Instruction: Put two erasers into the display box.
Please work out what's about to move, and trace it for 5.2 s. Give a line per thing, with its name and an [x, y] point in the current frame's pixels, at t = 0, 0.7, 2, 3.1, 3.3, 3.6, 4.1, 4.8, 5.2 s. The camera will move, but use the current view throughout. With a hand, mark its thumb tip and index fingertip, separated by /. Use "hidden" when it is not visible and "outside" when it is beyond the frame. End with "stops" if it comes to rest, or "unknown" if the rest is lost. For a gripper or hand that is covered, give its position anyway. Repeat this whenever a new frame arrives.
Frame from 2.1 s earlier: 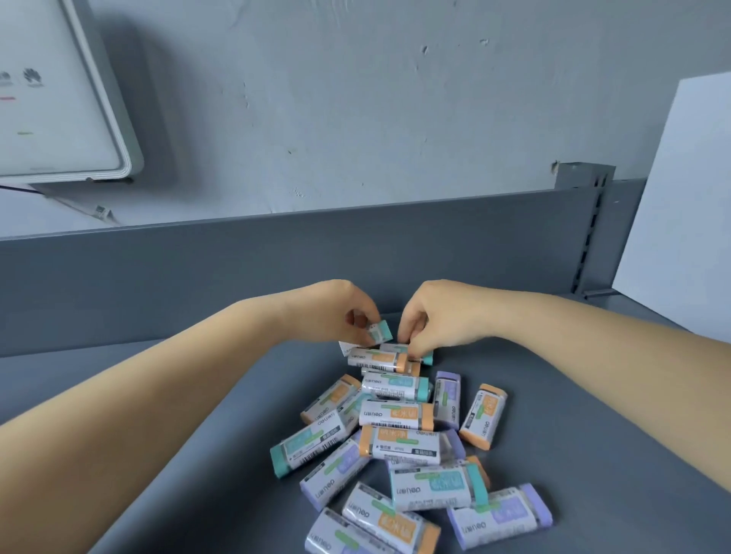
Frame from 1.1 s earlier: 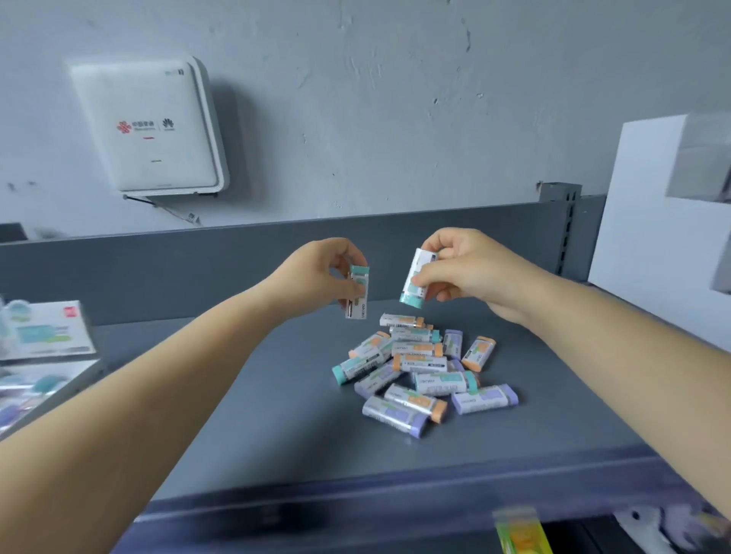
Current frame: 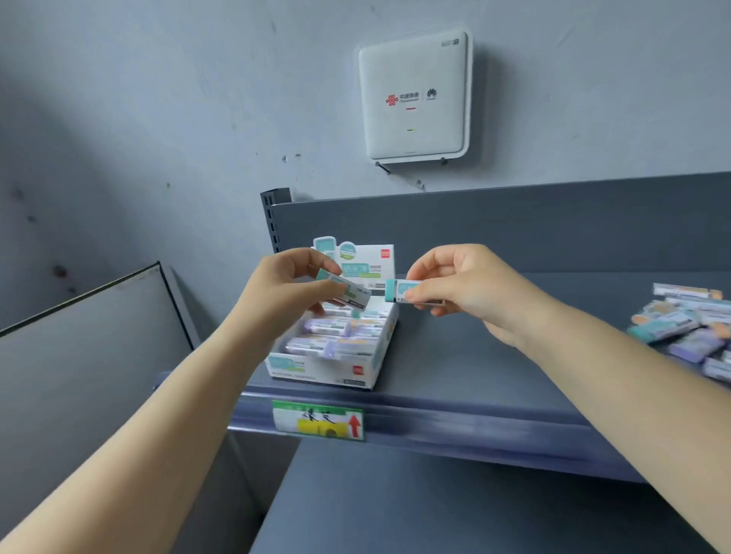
teal-ended eraser: [344, 289] [320, 284] [320, 285] [291, 351] stops
teal-ended eraser: [415, 291] [364, 300] [364, 309] stops
left hand: [346, 289]/[340, 282] [322, 282]/[314, 279] [314, 288]/[316, 278] [319, 291]/[319, 296] [318, 291]/[317, 296] [319, 277]/[324, 276] [512, 322]/[508, 301] [721, 300]/[719, 292] [678, 277]/[677, 270]
right hand: [403, 298]/[407, 285] [353, 302]/[358, 294] [326, 292]/[328, 285] [291, 352]/[299, 352] [298, 344]/[301, 342] [339, 288]/[346, 293] [546, 330]/[551, 322] outside outside

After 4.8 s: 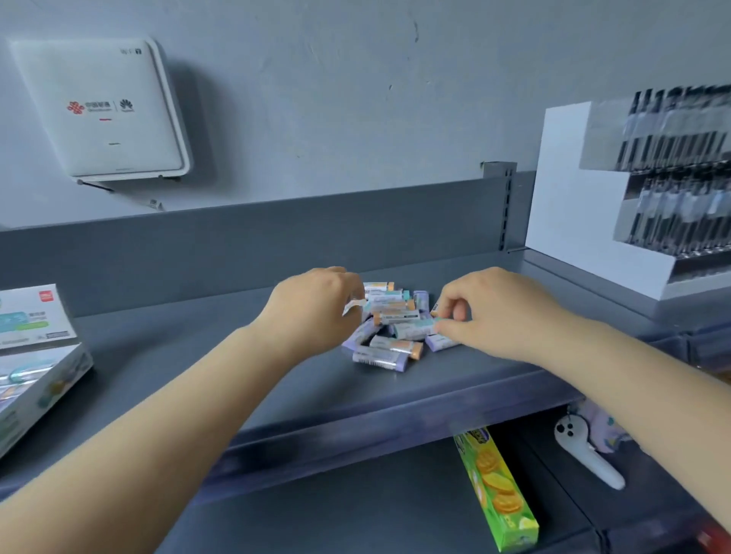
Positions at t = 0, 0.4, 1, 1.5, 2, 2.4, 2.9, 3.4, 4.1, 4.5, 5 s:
orange-ended eraser: [377, 287] [377, 287] [375, 282] [352, 260] [281, 328] [116, 378] outside outside outside outside outside
purple-ended eraser: [421, 302] [421, 302] [419, 291] [416, 261] [338, 294] [222, 333] [8, 355] outside outside outside outside
left hand: [358, 295]/[365, 288] [368, 275]/[372, 269] [384, 280]/[386, 279] [354, 254]/[349, 249] [279, 326]/[276, 309] [122, 359]/[114, 342] outside outside outside outside outside
right hand: [433, 314]/[435, 316] [417, 292]/[434, 293] [421, 291]/[428, 291] [415, 260]/[417, 266] [337, 306]/[339, 296] [220, 342]/[214, 333] outside outside outside outside outside

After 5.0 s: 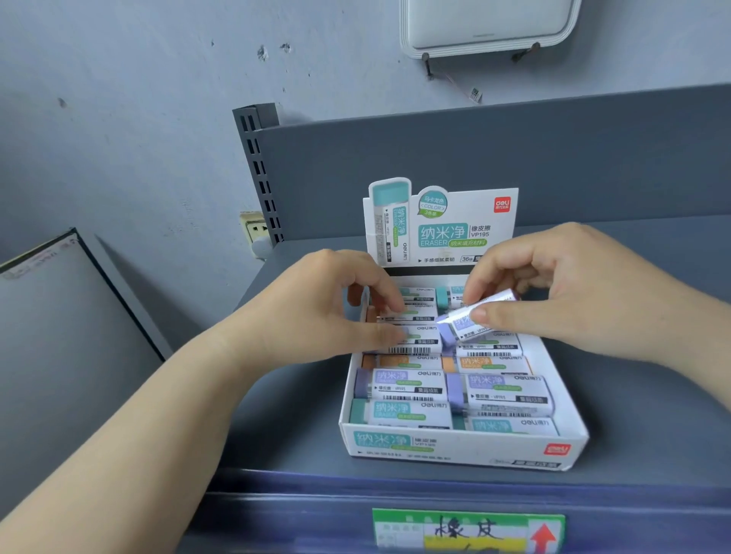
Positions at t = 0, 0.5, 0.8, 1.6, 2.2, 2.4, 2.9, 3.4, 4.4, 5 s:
purple-ended eraser: [476, 319] [483, 332] [481, 340] hidden hidden hidden hidden hidden hidden hidden
teal-ended eraser: outside outside outside outside outside outside outside outside outside [518, 409]
left hand: [409, 337]/[408, 317] [407, 335]/[411, 322] [407, 334]/[411, 325] [679, 316]/[646, 294] outside outside outside outside outside [593, 440]/[626, 463]
right hand: [474, 321]/[462, 314] [470, 332]/[473, 332] [462, 327]/[461, 338] outside outside outside outside outside outside outside

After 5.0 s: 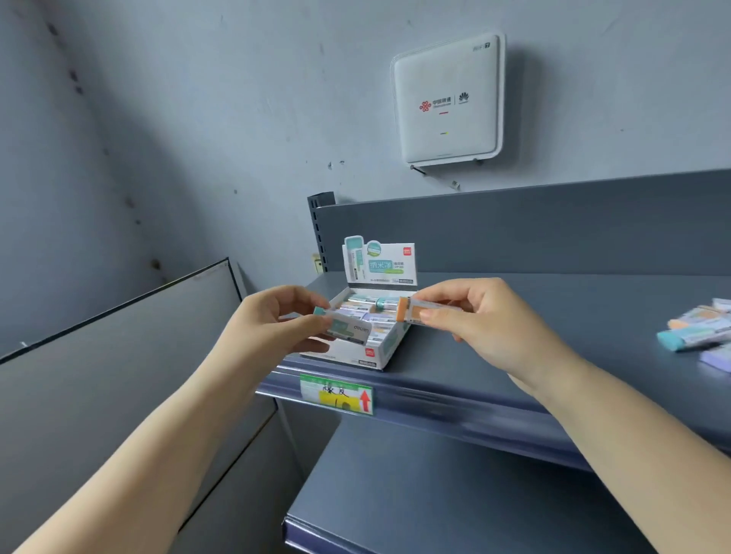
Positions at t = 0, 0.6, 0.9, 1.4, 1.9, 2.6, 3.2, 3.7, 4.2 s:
teal-ended eraser: [343, 326] [316, 301] [330, 290] [331, 275] [322, 281] [321, 283] [354, 319] [353, 340] [354, 341]
orange-ended eraser: [427, 312] [366, 289] [358, 279] [349, 287] [331, 315] [329, 317] [329, 317] hidden hidden
left hand: [331, 316]/[330, 318] [302, 291]/[304, 292] [316, 281]/[316, 283] [316, 269]/[321, 269] [309, 275]/[311, 274] [309, 278]/[312, 276] [335, 284]/[333, 288] [344, 314]/[350, 316] [341, 298]/[349, 294]
right hand: [417, 311]/[402, 303] [356, 290]/[348, 285] [349, 279]/[343, 278] [341, 289]/[341, 285] [325, 318]/[327, 313] [346, 298]/[341, 292] [348, 314]/[347, 314] [346, 332]/[349, 337] [379, 306]/[374, 312]

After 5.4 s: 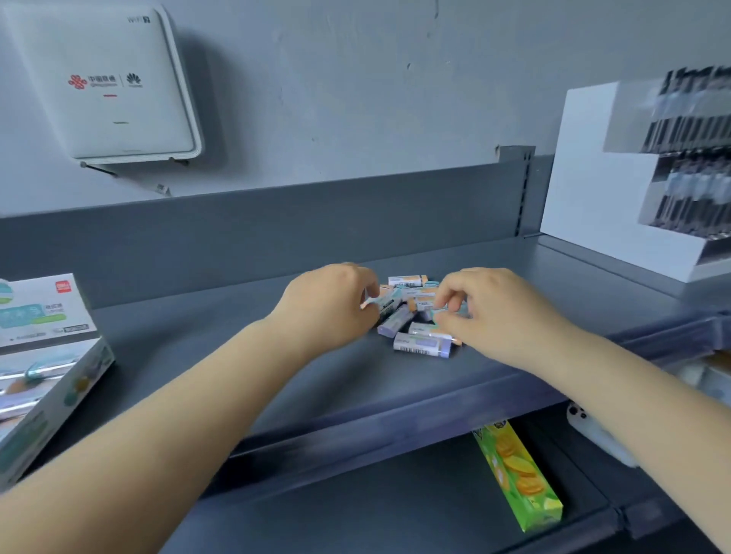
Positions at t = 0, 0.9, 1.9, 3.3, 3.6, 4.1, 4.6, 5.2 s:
orange-ended eraser: [407, 280] [412, 277] [391, 258] outside outside outside outside outside
orange-ended eraser: hidden [439, 291] [445, 249] outside [1, 354] [18, 369] [35, 375] outside
left hand: [372, 296]/[378, 288] [421, 274]/[416, 278] [380, 254]/[374, 245] outside outside outside outside outside
right hand: [435, 310]/[432, 308] [431, 276]/[464, 279] [437, 239]/[436, 242] outside outside/[16, 333] [21, 373]/[21, 361] [37, 374]/[28, 377] outside

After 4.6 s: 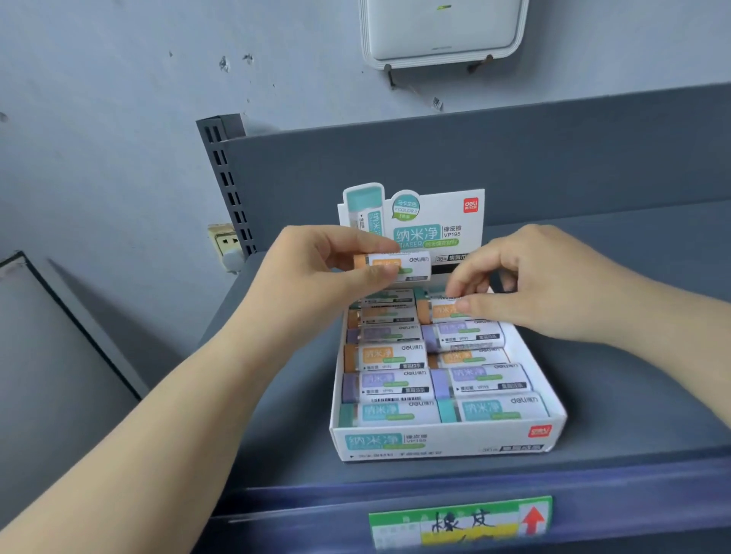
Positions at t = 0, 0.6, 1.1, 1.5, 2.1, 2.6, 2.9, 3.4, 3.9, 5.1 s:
orange-ended eraser: [393, 266] [424, 290] [474, 337] [472, 353] [469, 353] hidden hidden hidden hidden hidden
left hand: [399, 266]/[405, 256] [441, 299]/[439, 276] [395, 350]/[406, 345] [393, 354]/[401, 354] [396, 345]/[404, 348] [416, 300]/[404, 305] [681, 333]/[635, 322] outside outside outside
right hand: [448, 307]/[441, 309] [425, 303]/[430, 287] [468, 330]/[460, 321] [471, 356]/[477, 353] [452, 332]/[463, 349] [519, 292]/[515, 284] outside outside outside outside

